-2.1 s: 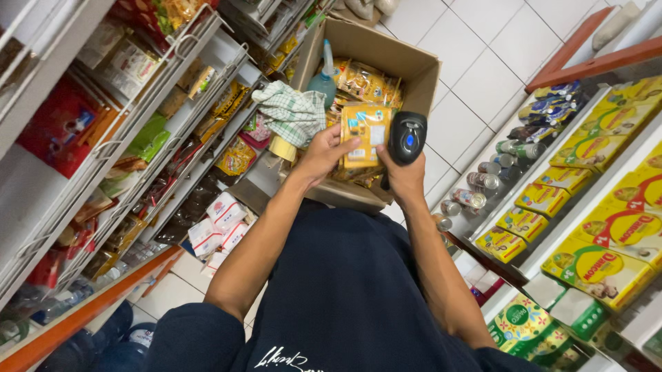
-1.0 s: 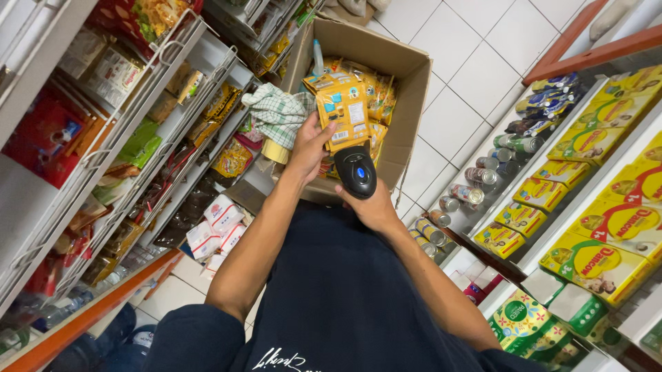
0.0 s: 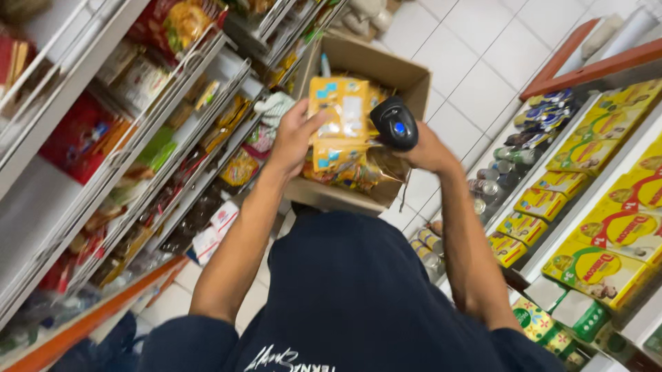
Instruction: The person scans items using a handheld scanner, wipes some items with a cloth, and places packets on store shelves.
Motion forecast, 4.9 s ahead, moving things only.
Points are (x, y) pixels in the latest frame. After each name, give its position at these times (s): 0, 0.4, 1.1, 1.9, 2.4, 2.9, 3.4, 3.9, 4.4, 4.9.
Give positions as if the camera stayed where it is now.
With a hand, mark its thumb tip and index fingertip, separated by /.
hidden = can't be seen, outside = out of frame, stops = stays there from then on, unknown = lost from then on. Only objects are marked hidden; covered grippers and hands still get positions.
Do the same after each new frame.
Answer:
black handheld barcode scanner: (394, 124) (406, 120) (409, 154) (414, 145) (432, 108) (417, 127) (370, 148) (380, 152) (361, 175) (372, 171)
strip of yellow coffee sachets: (339, 124) (358, 121) (361, 134) (370, 158) (377, 122) (367, 124) (350, 94) (340, 110) (340, 105) (342, 112)
left hand: (327, 115)/(331, 102) (335, 102)/(349, 87) (341, 126)/(341, 110) (353, 145)/(359, 140) (361, 148)/(360, 129) (363, 141)/(361, 122) (350, 124)/(345, 107) (342, 117)/(338, 105) (339, 115)/(342, 105) (336, 107)/(339, 101)
right hand: (392, 155)/(383, 133) (385, 141)/(390, 124) (368, 167)/(383, 154) (377, 163)/(388, 136) (396, 117)/(403, 101) (384, 135)/(390, 128) (346, 165)/(354, 167) (355, 168)/(359, 162) (342, 195)/(350, 189) (352, 189)/(361, 182)

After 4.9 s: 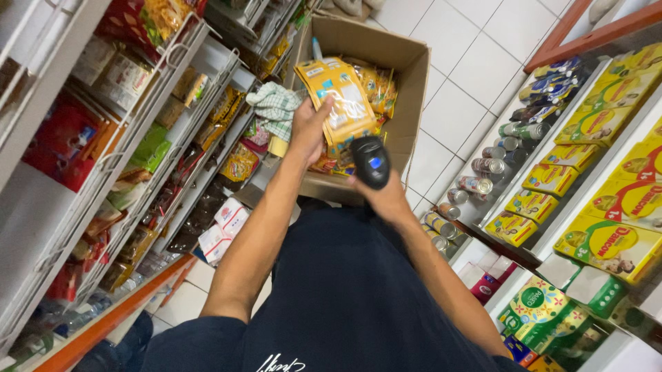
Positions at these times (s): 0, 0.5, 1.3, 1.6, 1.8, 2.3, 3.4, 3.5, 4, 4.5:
black handheld barcode scanner: (370, 162) (409, 132) (422, 120) (430, 107) (431, 99) (425, 123) (333, 171) (328, 175) (275, 204) (251, 228)
strip of yellow coffee sachets: (337, 103) (357, 129) (371, 139) (376, 130) (375, 126) (371, 135) (297, 135) (286, 137) (255, 145) (205, 156)
left hand: (331, 99)/(334, 92) (349, 115)/(344, 97) (343, 116)/(365, 135) (359, 143)/(340, 151) (360, 133)/(361, 122) (370, 144)/(364, 117) (291, 146)/(295, 128) (278, 150)/(284, 133) (254, 172)/(252, 150) (194, 171)/(197, 147)
right hand: (351, 182)/(360, 174) (376, 140)/(384, 142) (389, 126)/(400, 129) (396, 116)/(403, 117) (397, 108)/(403, 108) (395, 128)/(400, 126) (314, 194)/(321, 186) (311, 198)/(316, 189) (258, 231)/(266, 226) (242, 257)/(250, 252)

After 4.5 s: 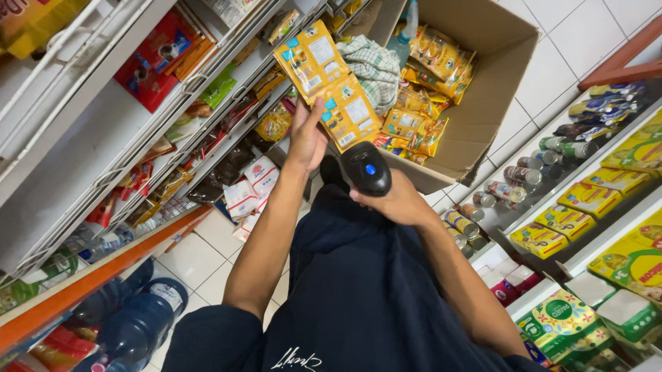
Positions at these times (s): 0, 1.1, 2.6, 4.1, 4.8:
black handheld barcode scanner: (366, 169) (370, 76) (388, 122) (449, 146) (532, 96)
strip of yellow coffee sachets: (328, 88) (294, 118) (334, 116) (447, 55) (466, 78)
green and white checked cloth: (371, 70) (371, 70) (368, 85) (488, 88) (520, 62)
left hand: (318, 100)/(317, 77) (290, 123)/(290, 110) (324, 114)/(334, 102) (435, 85)/(440, 75) (459, 68)/(477, 64)
right hand: (353, 197)/(358, 194) (352, 94)/(359, 94) (371, 145)/(378, 126) (445, 156)/(466, 125) (506, 115)/(515, 91)

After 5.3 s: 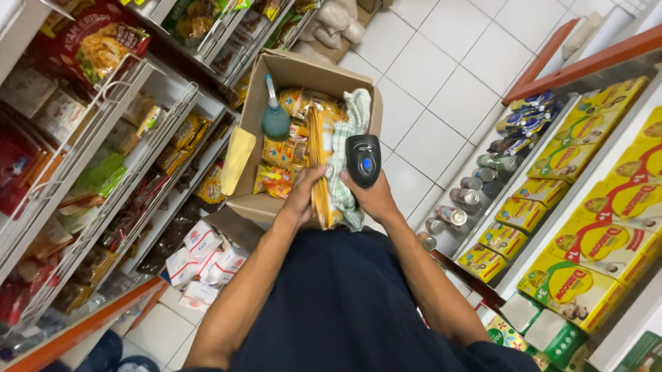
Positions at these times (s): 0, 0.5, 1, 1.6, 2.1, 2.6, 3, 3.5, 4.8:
black handheld barcode scanner: (363, 160) (412, 130) (423, 131) (377, 147) (333, 140) hidden hidden hidden hidden
strip of yellow coffee sachets: (322, 165) (339, 148) (354, 147) (349, 147) (310, 170) (294, 167) (221, 196) outside hidden
green and white checked cloth: (349, 150) (389, 124) (384, 137) (388, 120) (399, 121) stops
left hand: (323, 166)/(337, 163) (338, 141)/(351, 141) (351, 138)/(366, 135) (352, 141)/(359, 142) (310, 167)/(311, 159) (299, 194)/(256, 166) (198, 235)/(202, 214) outside unknown
right hand: (341, 174)/(349, 167) (396, 137)/(410, 125) (400, 133)/(411, 132) (381, 155)/(384, 130) (328, 157)/(331, 148) (310, 167)/(304, 156) (209, 219)/(194, 186) outside unknown

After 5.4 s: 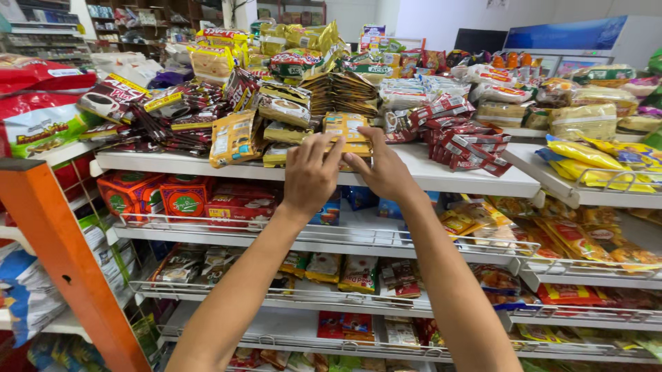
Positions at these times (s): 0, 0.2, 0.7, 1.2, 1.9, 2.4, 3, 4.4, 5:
strip of yellow coffee sachets: (346, 133) (351, 136) (385, 181) hidden hidden hidden hidden hidden hidden
left hand: (338, 160)/(341, 136) (344, 165)/(347, 139) (463, 362)/(468, 334) outside outside outside outside outside outside
right hand: (348, 157)/(363, 131) (353, 159)/(371, 128) (477, 348)/(481, 332) outside outside outside outside outside outside

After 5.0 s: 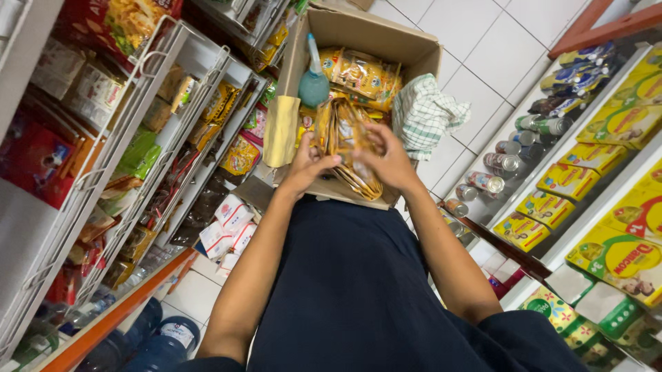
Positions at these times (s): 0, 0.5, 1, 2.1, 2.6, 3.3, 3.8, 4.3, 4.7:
strip of yellow coffee sachets: (346, 146) (348, 148) (312, 125) (317, 179) (279, 151) (247, 154) (275, 165) (250, 155) (250, 169)
green and white checked cloth: (426, 114) (417, 105) (356, 130) (349, 97) (328, 154) (308, 166) (324, 142) (299, 173) (306, 166)
left hand: (338, 158)/(325, 132) (328, 147)/(338, 129) (305, 120)/(310, 96) (311, 175)/(309, 133) (263, 144)/(288, 125) (243, 156)/(251, 136) (275, 171)/(284, 137) (266, 169)/(269, 137) (263, 164)/(278, 133)
right hand: (353, 155)/(363, 126) (409, 118)/(440, 92) (345, 168)/(352, 126) (347, 103)/(349, 65) (321, 172)/(318, 142) (317, 184)/(305, 164) (321, 136)/(326, 99) (305, 176)/(293, 153) (296, 166)/(299, 128)

